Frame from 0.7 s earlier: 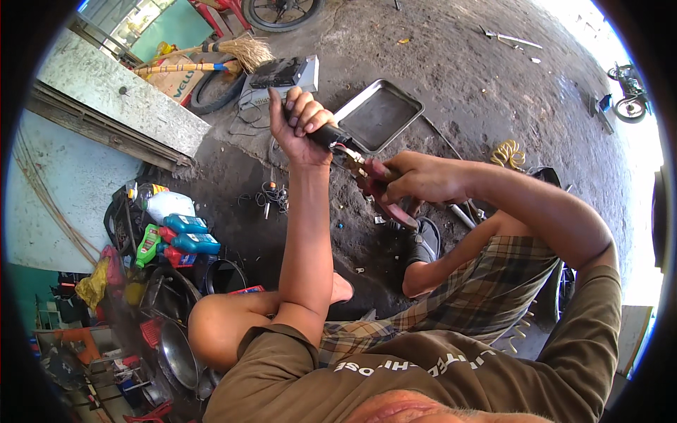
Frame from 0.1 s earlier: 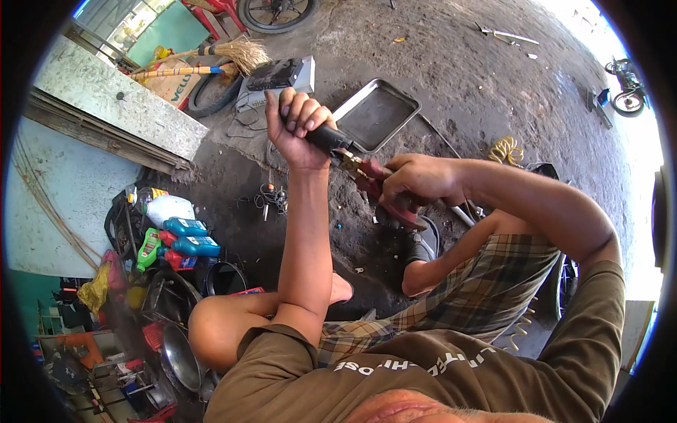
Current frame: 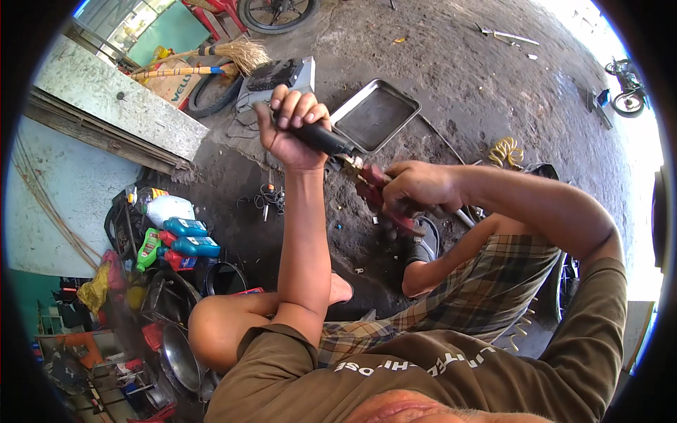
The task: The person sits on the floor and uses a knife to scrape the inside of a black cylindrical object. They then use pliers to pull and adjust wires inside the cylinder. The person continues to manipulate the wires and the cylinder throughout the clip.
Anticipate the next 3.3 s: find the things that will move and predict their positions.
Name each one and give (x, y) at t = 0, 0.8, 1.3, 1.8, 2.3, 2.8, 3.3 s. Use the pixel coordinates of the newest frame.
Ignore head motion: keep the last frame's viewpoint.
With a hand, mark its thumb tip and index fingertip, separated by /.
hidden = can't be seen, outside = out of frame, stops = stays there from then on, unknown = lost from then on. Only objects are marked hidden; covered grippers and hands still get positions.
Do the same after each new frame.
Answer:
black cylinder with wires: (314, 134) (336, 144) (340, 145) (337, 138) (346, 140) (321, 134) (340, 134)
red-handled pliers: (377, 188) (383, 193) (381, 194) (380, 186) (387, 174) (375, 174) (385, 162)
left hand: (249, 99)/(274, 113) (301, 103)/(303, 124) (304, 106)/(312, 125) (300, 101)/(300, 125) (313, 131)/(318, 139) (267, 121)/(285, 143) (310, 122)/(307, 135)
right hand: (384, 205)/(379, 206) (373, 206)/(384, 215) (376, 207)/(383, 213) (375, 200)/(382, 207) (383, 188)/(389, 190) (373, 189)/(374, 191) (391, 176)/(396, 159)

